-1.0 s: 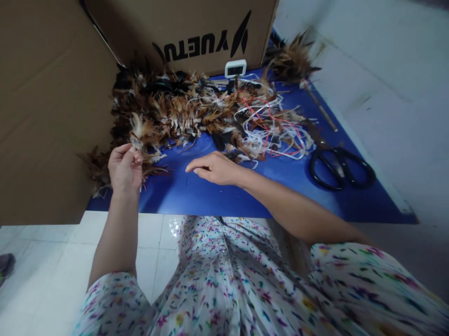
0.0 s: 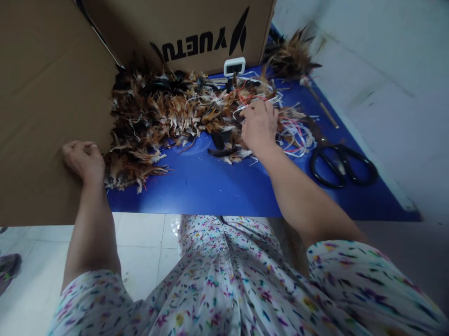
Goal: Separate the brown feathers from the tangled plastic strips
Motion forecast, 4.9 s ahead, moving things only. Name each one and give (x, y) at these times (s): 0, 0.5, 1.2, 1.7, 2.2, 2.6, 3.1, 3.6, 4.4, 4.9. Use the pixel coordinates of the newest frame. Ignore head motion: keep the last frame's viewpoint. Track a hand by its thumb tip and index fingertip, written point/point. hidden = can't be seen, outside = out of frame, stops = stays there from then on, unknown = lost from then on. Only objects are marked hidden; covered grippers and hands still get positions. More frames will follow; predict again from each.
large black-handled scissors: (337, 159) (337, 159) (337, 159) (337, 159) (337, 159) (337, 159) (337, 159) (337, 159) (344, 148) (355, 156)
large clump of brown feathers: (182, 113) (182, 113) (186, 109) (183, 108) (181, 109) (177, 109) (184, 103) (178, 115) stops
right hand: (241, 119)/(235, 119) (227, 140)/(225, 137) (239, 132)/(237, 131) (238, 131)/(235, 130) (236, 130)/(234, 128) (236, 130)/(233, 128) (235, 129)/(233, 129) (232, 120)/(228, 121) (332, 169)/(326, 165) (341, 166)/(337, 163)

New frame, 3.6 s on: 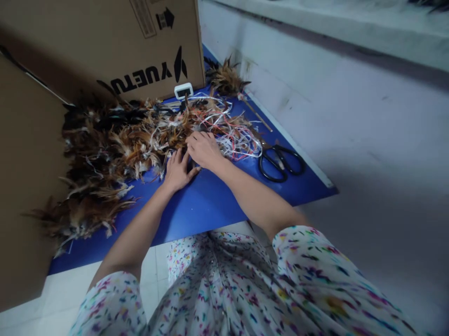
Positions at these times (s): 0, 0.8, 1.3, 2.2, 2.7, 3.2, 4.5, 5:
large black-handled scissors: (276, 156) (274, 153) (276, 163) (235, 178) stops
small bunch of wispy brown feathers: hidden hidden hidden (239, 101) (187, 124) (183, 161) (191, 162) (189, 162)
left hand: (199, 168)/(190, 151) (188, 141)/(181, 137) (182, 159)/(188, 152) (188, 171)/(193, 169) (185, 167)/(184, 155) (183, 164)/(182, 168) (185, 168)/(186, 168) (180, 167)/(182, 168)
right hand: (188, 143)/(187, 143) (274, 169)/(271, 166) (279, 166)/(277, 163) (241, 111)/(240, 101) (188, 129)/(188, 114) (179, 152)/(179, 149) (244, 123)/(240, 126) (243, 124)/(241, 125)

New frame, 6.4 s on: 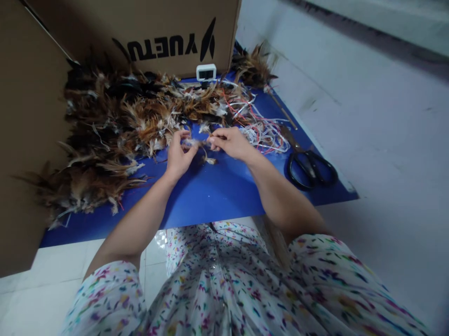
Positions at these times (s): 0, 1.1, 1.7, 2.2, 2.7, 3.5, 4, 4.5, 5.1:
left hand: (199, 142)/(193, 137) (201, 142)/(197, 146) (203, 145)/(200, 150) (203, 144)/(197, 151) (205, 142)/(196, 152) (207, 147)/(200, 153) stops
right hand: (209, 140)/(210, 146) (201, 139)/(206, 139) (198, 143)/(202, 143) (202, 143)/(205, 137) (200, 145)/(202, 140) (201, 145)/(201, 145) (201, 144)/(205, 139) stops

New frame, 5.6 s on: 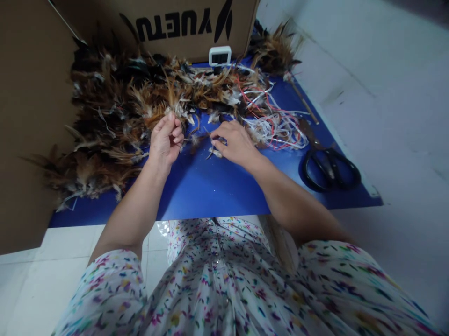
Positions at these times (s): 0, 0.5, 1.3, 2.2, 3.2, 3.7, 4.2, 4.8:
small bunch of wispy brown feathers: (172, 105) (177, 107) (195, 118) (210, 131) (211, 134) (211, 133) (202, 124) (201, 120)
fluffy grey-brown feather: hidden hidden (227, 117) (218, 122) (222, 127) (222, 127) hidden hidden
left hand: (177, 110)/(173, 119) (184, 112)/(178, 123) (199, 123)/(192, 132) (212, 132)/(204, 143) (215, 134)/(207, 143) (210, 139)/(208, 142) (204, 126)/(200, 135) (205, 126)/(198, 134)
right hand: (215, 140)/(210, 140) (221, 137)/(219, 138) (217, 125)/(226, 123) (208, 131)/(218, 131) (205, 134)/(209, 136) (204, 131)/(215, 139) (218, 146)/(219, 147) (217, 152)/(222, 148)

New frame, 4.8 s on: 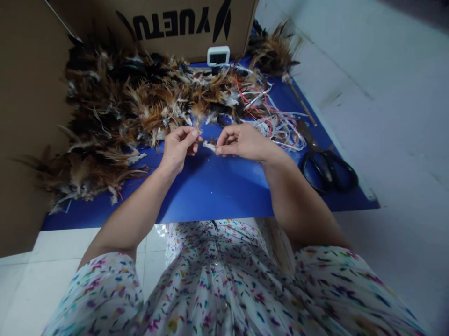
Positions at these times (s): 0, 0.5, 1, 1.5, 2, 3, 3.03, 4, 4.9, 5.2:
small bunch of wispy brown feathers: (199, 121) (210, 127) (212, 129) (198, 131) (207, 144) (204, 147) (204, 147) (202, 151) stops
small cream and tan feather: (210, 147) (215, 143) (216, 148) (211, 152) (212, 156) hidden hidden hidden hidden hidden
left hand: (202, 127)/(196, 136) (211, 138)/(203, 142) (214, 140)/(206, 145) (202, 143)/(195, 147) (205, 154)/(200, 158) (202, 156)/(200, 161) (202, 156)/(200, 161) (203, 162)/(200, 169) stops
right hand: (214, 154)/(219, 149) (215, 150)/(220, 139) (214, 155)/(219, 143) (211, 155)/(215, 145) (211, 157)/(214, 149) (202, 162)/(206, 156) (201, 162)/(206, 157) (201, 160)/(208, 158) (200, 160)/(206, 159) (199, 161)/(205, 161)

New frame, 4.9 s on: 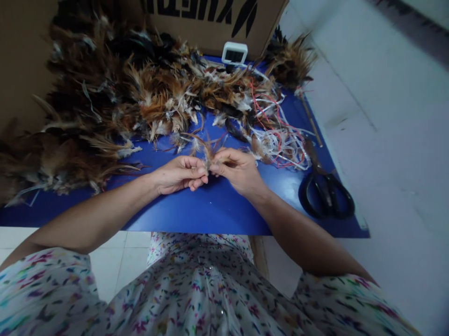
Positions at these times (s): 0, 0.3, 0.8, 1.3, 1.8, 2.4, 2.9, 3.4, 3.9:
small bunch of wispy brown feathers: (208, 157) (207, 155) (201, 141) (200, 140) (200, 140) (200, 140) (200, 141) (200, 141) (197, 139)
thin dark curved feather: hidden hidden (219, 152) (210, 158) (215, 160) (221, 157) (211, 168) (211, 177) (222, 155)
left hand: (209, 172)/(204, 177) (210, 173)/(204, 177) (206, 158)/(198, 163) (204, 156)/(197, 163) (203, 157)/(197, 161) (204, 157)/(197, 162) (204, 157)/(196, 162) (203, 155)/(195, 161) (202, 153)/(192, 157)
right hand: (207, 168)/(212, 166) (206, 169)/(211, 168) (232, 145)/(223, 143) (218, 158)/(218, 157) (224, 158)/(224, 160) (233, 148)/(232, 151) (214, 163)/(221, 158) (220, 177)/(219, 178) (228, 147)/(232, 146)

